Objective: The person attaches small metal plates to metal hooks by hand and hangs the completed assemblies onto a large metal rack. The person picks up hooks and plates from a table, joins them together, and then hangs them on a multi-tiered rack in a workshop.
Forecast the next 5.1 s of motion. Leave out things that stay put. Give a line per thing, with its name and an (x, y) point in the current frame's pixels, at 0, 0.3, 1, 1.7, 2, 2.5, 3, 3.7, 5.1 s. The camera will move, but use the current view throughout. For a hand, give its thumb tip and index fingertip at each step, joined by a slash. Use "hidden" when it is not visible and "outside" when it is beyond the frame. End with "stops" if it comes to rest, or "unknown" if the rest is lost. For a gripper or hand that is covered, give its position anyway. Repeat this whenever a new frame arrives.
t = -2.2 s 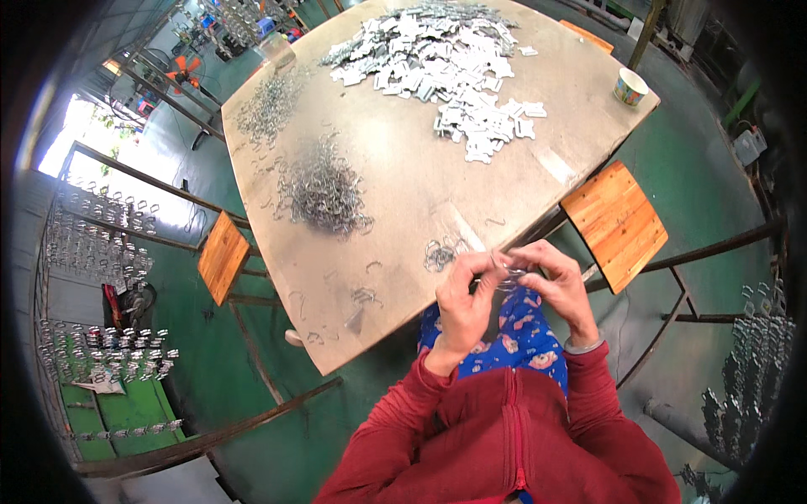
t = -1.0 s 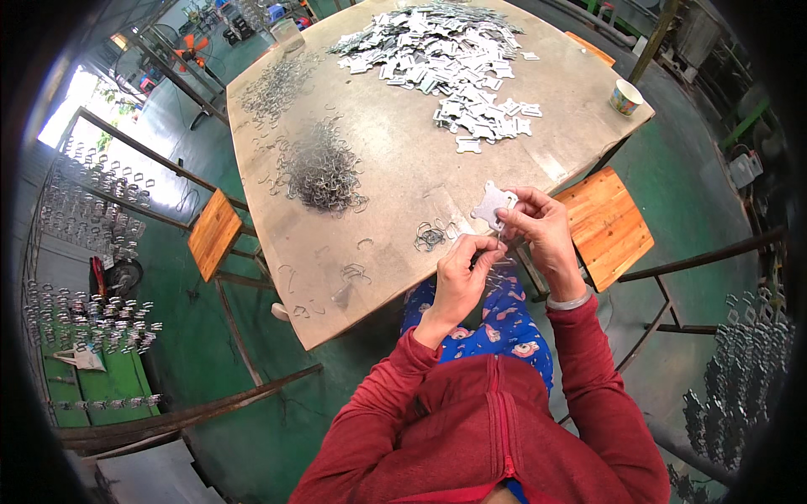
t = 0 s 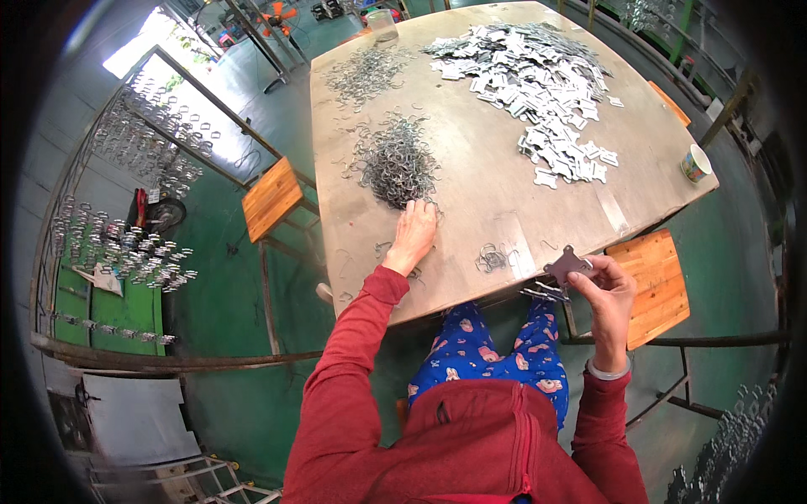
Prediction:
chain of metal plates and hooks: (545, 290) (537, 301) (543, 299) (556, 292) (558, 303) (546, 304) (548, 294) (531, 289) (555, 305)
flat metal plate: (567, 266) (554, 274) (554, 284) hidden hidden hidden hidden hidden hidden
flat metal plate: (546, 178) (546, 178) (546, 178) (546, 178) (535, 161) (549, 243) (557, 249) (556, 274) (584, 281)
wire S-hook: hidden (510, 238) (550, 257) hidden hidden hidden hidden hidden hidden
left hand: (433, 218)/(432, 214) (505, 238)/(506, 236) (550, 270)/(553, 268) (548, 290)/(550, 285) (548, 301)/(549, 297) (545, 296)/(546, 292) (545, 287)/(545, 283) (433, 209)/(431, 206) (367, 262)/(369, 255)
right hand: (571, 275)/(580, 258) (563, 282)/(568, 270) (557, 292)/(563, 282) (562, 181)/(544, 186) (534, 166)/(540, 168) (564, 242)/(571, 234) (575, 250)/(580, 242) (575, 285)/(584, 276) (607, 288)/(615, 286)

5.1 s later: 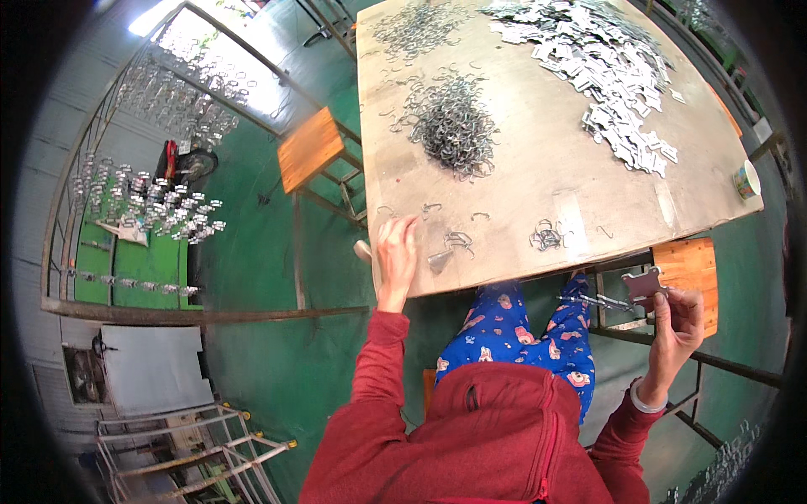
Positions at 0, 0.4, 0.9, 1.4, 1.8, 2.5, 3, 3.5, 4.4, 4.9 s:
chain of metal plates and hooks: (608, 302) (612, 310) (606, 309) (597, 322) (596, 319) (631, 307) (619, 308) (608, 302) (582, 281) (598, 296)
flat metal plate: (643, 285) (638, 293) (628, 293) (611, 304) (614, 305) hidden hidden hidden hidden hidden
flat metal plate: hidden hidden hidden hidden hidden hidden (639, 186) (619, 253) (606, 263) (614, 261)
wire S-hook: hidden hidden hidden (596, 266) (617, 278) hidden hidden hidden hidden hidden
left hand: (413, 225)/(415, 218) (471, 182)/(465, 181) (432, 167)/(430, 168) (586, 252)/(589, 249) (613, 289)/(614, 286) (624, 304)/(625, 300) (611, 302)/(611, 297) (609, 294)/(608, 289) (464, 168)/(463, 166) (566, 225)/(569, 223)
right hand: (661, 296)/(668, 296) (652, 304)/(662, 301) (639, 307)/(649, 301) (623, 313)/(627, 300) (621, 315)/(625, 305) (655, 175)/(649, 173) (641, 183)/(643, 176) (631, 260)/(632, 246) (619, 271)/(623, 260) (624, 270)/(626, 263)

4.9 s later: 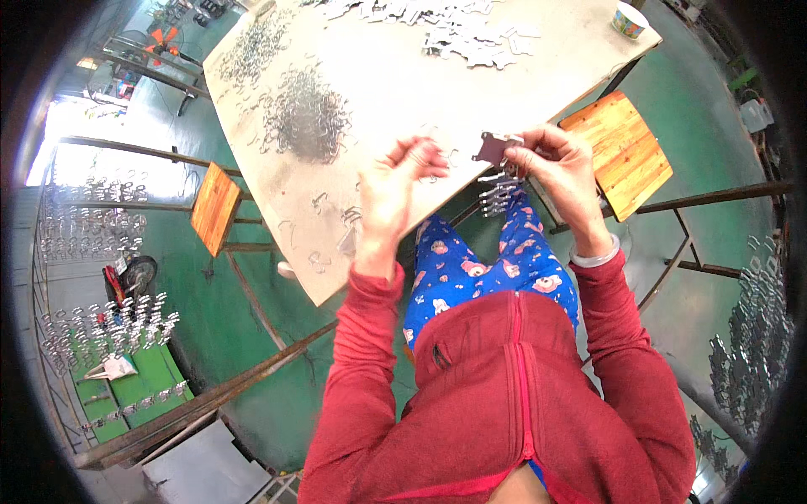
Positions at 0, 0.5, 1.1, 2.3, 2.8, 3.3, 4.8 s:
chain of metal plates and hooks: (498, 192) (492, 196) (524, 205) (528, 197) (523, 194) (509, 199) (499, 187)
flat metal plate: hidden hidden hidden (502, 132) (506, 132) (505, 159) (510, 150)
wire S-hook: (435, 146) (486, 133) hidden hidden hidden hidden hidden
left hand: (424, 143)/(430, 140) (483, 143)/(486, 142) (510, 164)/(505, 159) (518, 182)/(515, 174) (518, 180)/(513, 176) (459, 170)/(454, 158) (503, 131)/(502, 128)
right hand: (511, 152)/(511, 144) (514, 166)/(513, 156) (533, 170)/(535, 157) (514, 129)/(511, 129) (519, 128)/(520, 132) (520, 159)/(521, 150) (525, 154)/(527, 144)

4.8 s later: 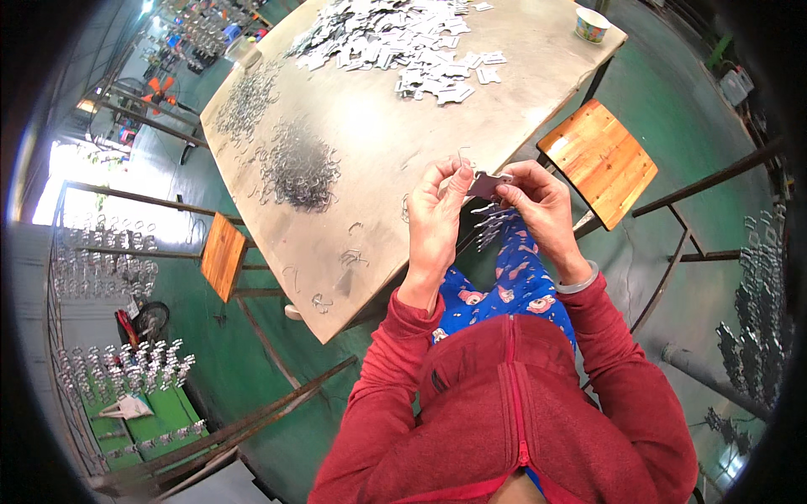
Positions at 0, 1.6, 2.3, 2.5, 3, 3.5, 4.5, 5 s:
flat metal plate: hidden hidden hidden hidden (502, 76) (480, 111) (478, 178) (457, 208)
wire S-hook: hidden hidden hidden hidden hidden hidden (388, 184) (442, 190)
left hand: (475, 171)/(475, 167) (497, 204)/(505, 198) (504, 211)/(513, 205) (496, 205)/(504, 194) (446, 216)/(444, 215) (347, 152)/(346, 149) (385, 188)/(389, 188) (449, 201)/(454, 197)

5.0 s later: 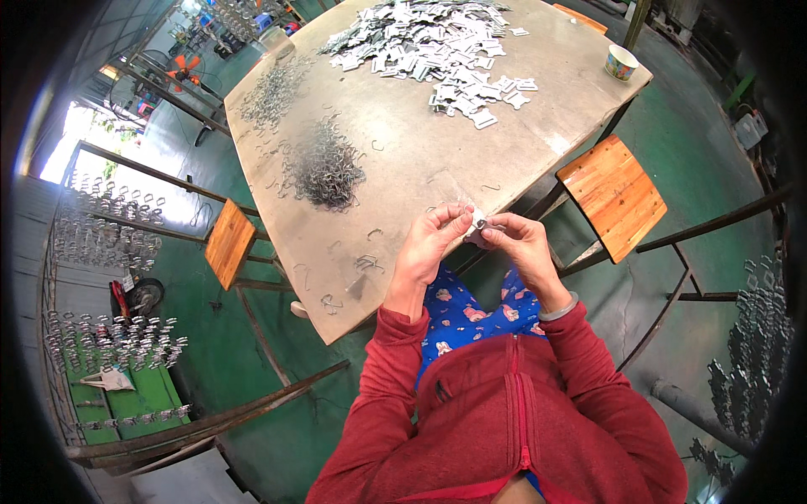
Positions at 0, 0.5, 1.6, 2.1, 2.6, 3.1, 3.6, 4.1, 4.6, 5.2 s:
flat metal plate: (474, 224) (481, 220) (491, 235) (482, 216) (494, 227) (502, 235) (507, 254) hidden hidden hidden
flat metal plate: (483, 118) (483, 118) (482, 183) (480, 189) (500, 197) (509, 208) (511, 233) (522, 222) (525, 236) hidden
flat metal plate: hidden hidden (514, 98) (514, 98) (514, 98) (514, 98) (514, 98) (514, 98) (506, 100) (510, 188)
wire S-hook: (377, 145) (377, 145) (377, 145) (377, 145) (397, 149) (418, 153) (507, 205) (510, 209) (513, 213) (516, 217)
left hand: (467, 216)/(472, 214) (474, 212)/(474, 208) (483, 219)/(488, 218) (426, 180)/(422, 170) (379, 155)/(376, 149) (417, 160)/(418, 157) (501, 214)/(506, 209) (509, 221)/(511, 218) (506, 246)/(506, 242) (511, 228)/(513, 225)
right hand: (486, 232)/(482, 221) (496, 213)/(491, 204) (492, 183)/(494, 171) (501, 194)/(499, 181) (515, 200)/(515, 187) (521, 212)/(521, 200) (522, 237)/(522, 225) (549, 182)/(541, 181) (501, 99)/(509, 97) (520, 178)/(527, 175)

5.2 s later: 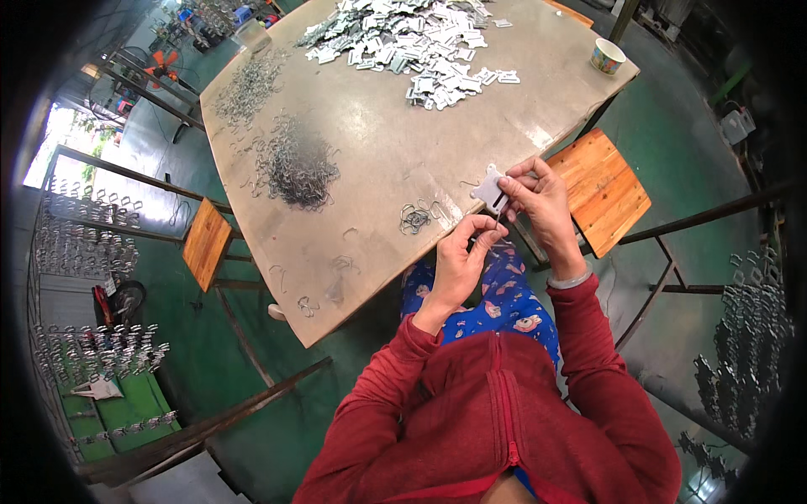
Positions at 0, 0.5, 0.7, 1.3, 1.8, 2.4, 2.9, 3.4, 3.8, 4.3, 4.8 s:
flat metal plate: (492, 189) (505, 199) (490, 209) (483, 212) (490, 229) (495, 237) (500, 239) (499, 233) (496, 236) hidden hidden
flat metal plate: (507, 77) (507, 77) (507, 77) (507, 77) (507, 77) (507, 77) (507, 77) (507, 81) (503, 111) (492, 184) (499, 197)
wire S-hook: hidden hidden hidden (359, 180) (473, 207) (494, 206) (490, 211) (491, 212) (492, 213) (493, 214) hidden
left hand: (493, 231)/(495, 227) (499, 238)/(497, 232) (437, 219)/(427, 210) (357, 187)/(354, 187) (459, 217)/(470, 209) (485, 218)/(491, 212) (489, 221)/(494, 216) (488, 235)/(489, 229) (484, 238)/(486, 232) (487, 228)/(491, 226) (490, 238)/(493, 235)
right hand: (503, 178)/(510, 175) (515, 186)/(522, 183) (509, 196)/(519, 194) (499, 204)/(507, 201) (506, 223)/(505, 209) (508, 234)/(506, 228) (513, 234)/(511, 224) (515, 92)/(505, 76) (519, 109)/(512, 94) (504, 188)/(503, 176) (510, 201)/(512, 192)

